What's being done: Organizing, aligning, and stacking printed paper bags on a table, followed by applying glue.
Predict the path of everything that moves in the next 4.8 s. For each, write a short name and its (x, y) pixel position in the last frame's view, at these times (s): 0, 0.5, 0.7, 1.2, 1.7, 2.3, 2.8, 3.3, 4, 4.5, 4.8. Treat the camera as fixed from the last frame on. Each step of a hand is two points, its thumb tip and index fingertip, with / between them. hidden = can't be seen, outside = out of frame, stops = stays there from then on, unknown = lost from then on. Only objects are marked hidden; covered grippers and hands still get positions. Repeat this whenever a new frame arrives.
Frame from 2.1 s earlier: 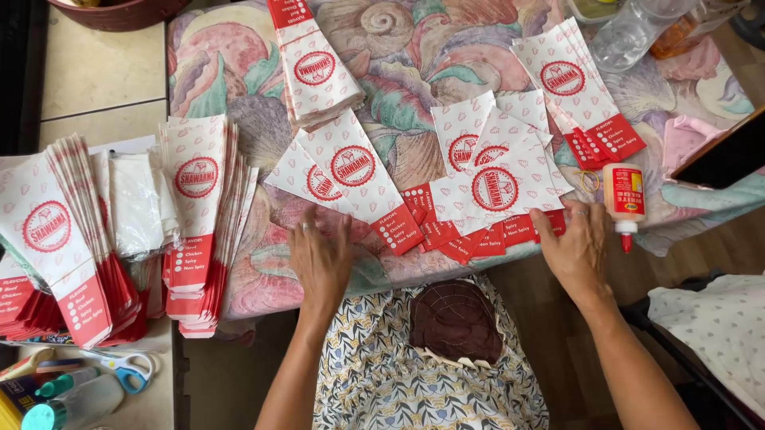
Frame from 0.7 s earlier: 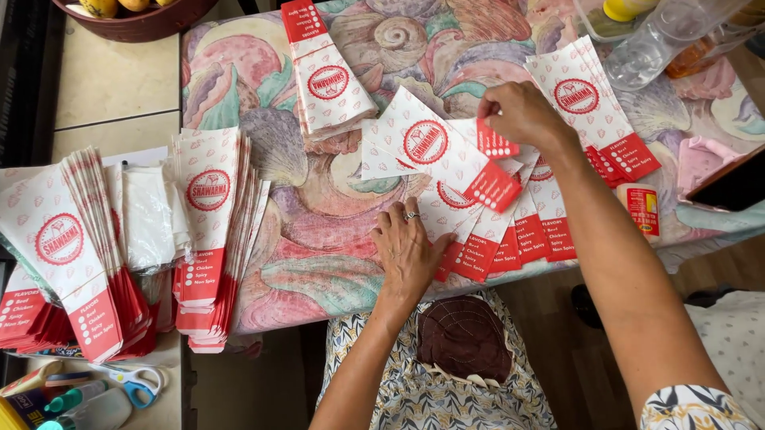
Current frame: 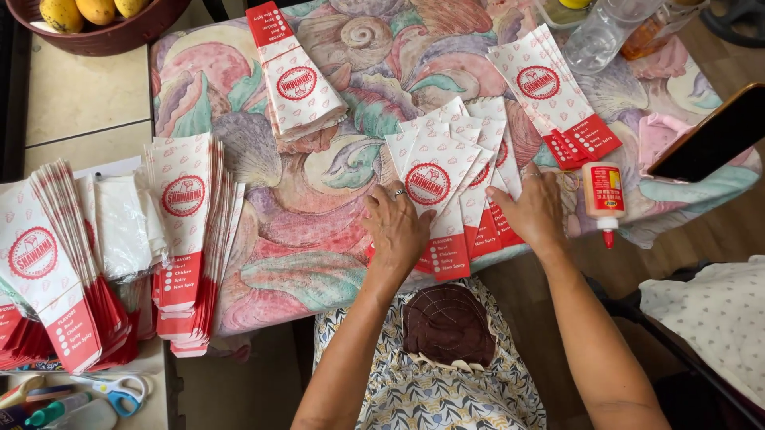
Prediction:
small bunch of red-and-white shawarma bags: (447, 191) (426, 207) (421, 213) (412, 214) (400, 180) (363, 190) (364, 203) (365, 210) (388, 232) (403, 228) (402, 229)
left hand: (431, 212)/(395, 183) (425, 214)/(383, 178) (426, 252)/(370, 201) (428, 224)/(372, 201) (393, 190)/(378, 184) (331, 183)/(352, 164) (345, 199)/(340, 184) (343, 214)/(335, 191) (337, 260)/(313, 218) (346, 253)/(327, 209) (360, 254)/(337, 204)
right hand: (492, 190)/(529, 167) (457, 175)/(469, 149) (471, 221)/(481, 169) (442, 221)/(439, 197) (425, 210)/(429, 176) (431, 217)/(435, 198) (427, 212)/(421, 211) (414, 277)/(468, 216) (446, 227)/(459, 201) (485, 214)/(500, 178) (515, 214)/(498, 174)

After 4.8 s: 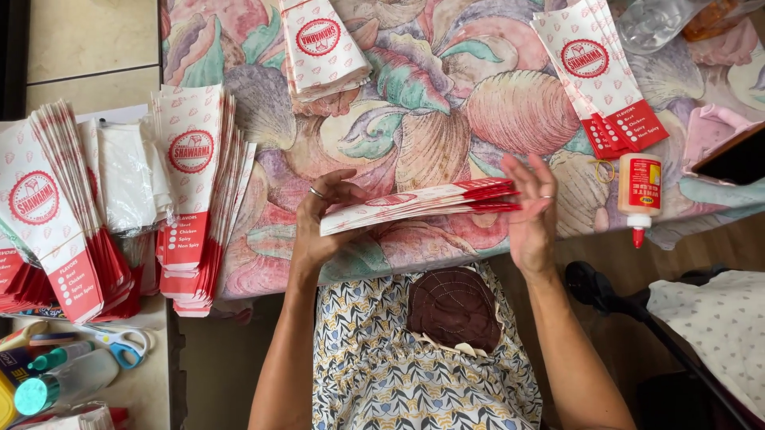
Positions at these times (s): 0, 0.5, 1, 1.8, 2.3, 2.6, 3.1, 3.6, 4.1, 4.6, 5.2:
left hand: (373, 227)/(354, 172) (369, 216)/(351, 179) (365, 211)/(346, 179) (362, 223)/(350, 196) (363, 223)/(351, 193) (366, 221)/(353, 195) (365, 222)/(351, 196) (361, 222)/(349, 198) (361, 221)/(349, 197) (360, 220)/(349, 197) (374, 221)/(352, 186)
right hand: (547, 200)/(531, 154) (508, 194)/(508, 186) (513, 183)/(515, 171) (519, 213)/(516, 212) (519, 218)/(518, 217) (523, 209)/(522, 204) (524, 191)/(519, 191) (504, 202)/(506, 192) (513, 208)/(515, 190) (518, 210)/(504, 199) (489, 227)/(525, 173)

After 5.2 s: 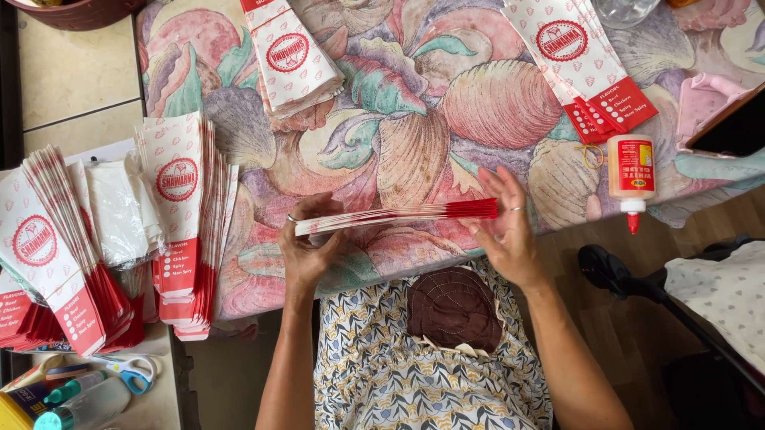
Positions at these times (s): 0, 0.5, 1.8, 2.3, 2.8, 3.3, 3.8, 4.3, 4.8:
small bunch of red-and-white shawarma bags: (397, 215) (394, 224) (418, 408) (409, 343) (353, 345) (427, 279) (371, 221) (387, 213) (565, 63)
thick loose stack of shawarma bags: (186, 223) (186, 223) (186, 223) (186, 223) (186, 223) (186, 223) (186, 223) (186, 223) (202, 201)
left hand: (354, 228)/(329, 196) (345, 232)/(327, 206) (428, 381)/(443, 374) (401, 325)/(410, 319) (353, 305)/(356, 309) (375, 289)/(379, 281) (322, 233)/(259, 191) (316, 217)/(273, 186) (236, 254)/(185, 242)
right hand: (470, 223)/(499, 166) (483, 219)/(487, 215) (446, 386)/(465, 376) (425, 325)/(431, 317) (492, 249)/(493, 254) (480, 243)/(486, 220) (436, 225)/(439, 196) (459, 202)/(457, 195) (560, 105)/(569, 103)

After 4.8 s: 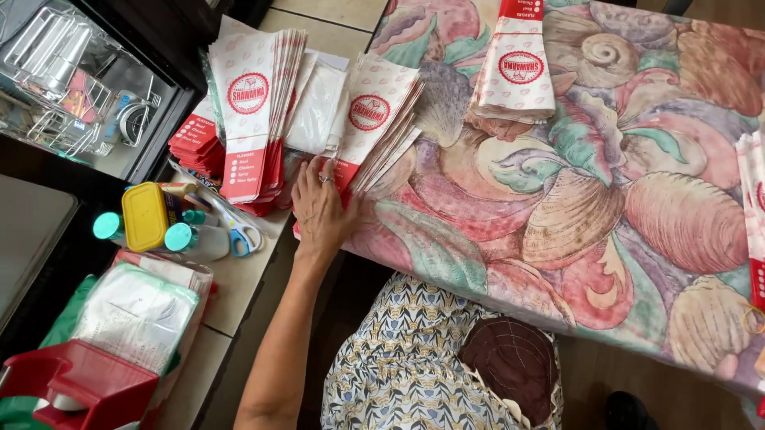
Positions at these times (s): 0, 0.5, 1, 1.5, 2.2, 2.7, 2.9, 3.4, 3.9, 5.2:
small bunch of red-and-white shawarma bags: (757, 203) outside stops
thick loose stack of shawarma bags: (361, 137) (351, 142) (363, 166) (376, 167) stops
red-and-white shawarma paper bag: hidden hidden (466, 175) (546, 199) (585, 203) (587, 206) (586, 208) (587, 207) (684, 234) (691, 231)
red-and-white shawarma paper bag: hidden hidden hidden (483, 189) (498, 191) (498, 191) (498, 191) (498, 191) (551, 208) (583, 212)
left hand: (362, 197)/(331, 163) (327, 198)/(329, 167) (400, 233)/(422, 210) (447, 255)/(436, 230) (543, 299)/(548, 287) (545, 294)/(543, 291) (545, 292)/(548, 283) (534, 283)/(554, 272) (521, 283)/(562, 255) (552, 296)/(552, 288)
right hand: (730, 237)/(735, 241) (750, 272)/outside (492, 245)/(490, 223) (492, 287)/(502, 248) (553, 304)/(557, 293) (564, 296)/(566, 297) (563, 294)/(570, 297) (575, 292)/(569, 273) (651, 318)/(655, 294) (570, 294)/(578, 297)

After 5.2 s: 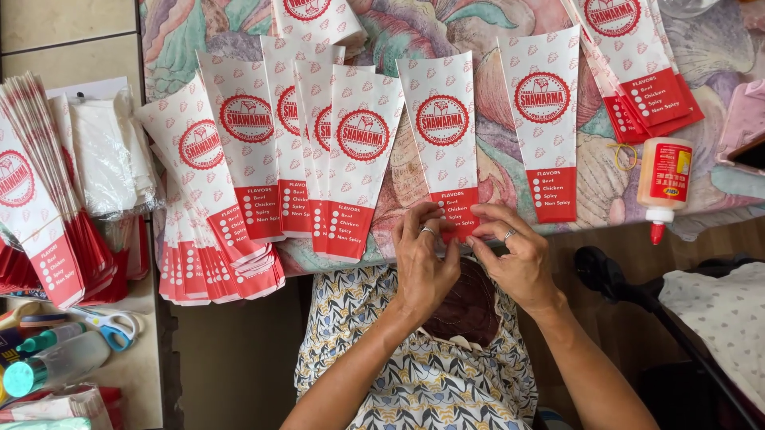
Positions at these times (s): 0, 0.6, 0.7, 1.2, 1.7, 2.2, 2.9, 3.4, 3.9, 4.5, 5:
red-and-white shawarma paper bag: (545, 123) (550, 123) (551, 124) (565, 127) stops
red-and-white shawarma paper bag: (446, 146) (456, 143) (476, 137) (510, 132) (512, 132) (510, 134) (521, 133) stops
red-and-white shawarma paper bag: (357, 160) (357, 160) (357, 160) (357, 160) (357, 160) (412, 149) (467, 137) stops
left hand: (456, 239)/(452, 233) (462, 240)/(474, 209) (478, 235)/(493, 205) (508, 231)/(524, 201) (503, 231)/(516, 209) (425, 211)/(429, 186) (477, 242)/(474, 232) (475, 236)/(471, 235) (465, 233)/(472, 225) stops
right hand: (464, 235)/(472, 235) (542, 213)/(546, 194) (545, 218)/(549, 196) (559, 221)/(564, 198) (559, 223)/(567, 198) (508, 227)/(511, 205) (488, 242)/(484, 227) (489, 235)/(491, 233) (495, 230)/(490, 228) stops

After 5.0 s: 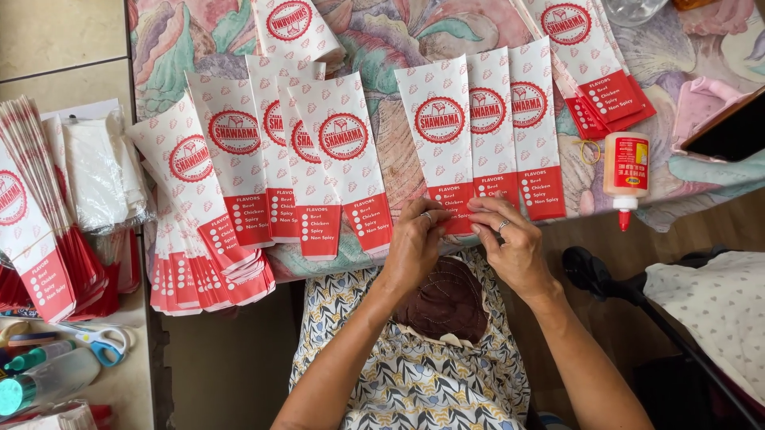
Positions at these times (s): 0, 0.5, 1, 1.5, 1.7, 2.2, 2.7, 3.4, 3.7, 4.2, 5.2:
red-and-white shawarma paper bag: (350, 161) (350, 161) (350, 161) (377, 152) (409, 147) stops
red-and-white shawarma paper bag: (313, 177) (313, 177) (313, 177) (313, 177) (313, 177) (313, 177) (313, 177) (313, 177) (313, 171) (349, 158) (352, 151)
left hand: (443, 229)/(450, 218) (446, 231)/(465, 211) (444, 232)/(465, 210) (403, 220)/(418, 187) (426, 214)/(441, 179) (426, 245)/(423, 234) (422, 234)/(421, 233) (386, 228)/(396, 215) (349, 236)/(357, 204) (392, 207)/(393, 188) (381, 231)/(381, 224)
right hand: (469, 223)/(467, 218) (531, 207)/(526, 195) (505, 219)/(504, 204) (462, 227)/(455, 210) (460, 229)/(454, 212) (435, 242)/(430, 229) (431, 234)/(436, 231) (437, 234)/(433, 228) (438, 234)/(431, 227) (440, 235)/(426, 225) (419, 241)/(402, 228)

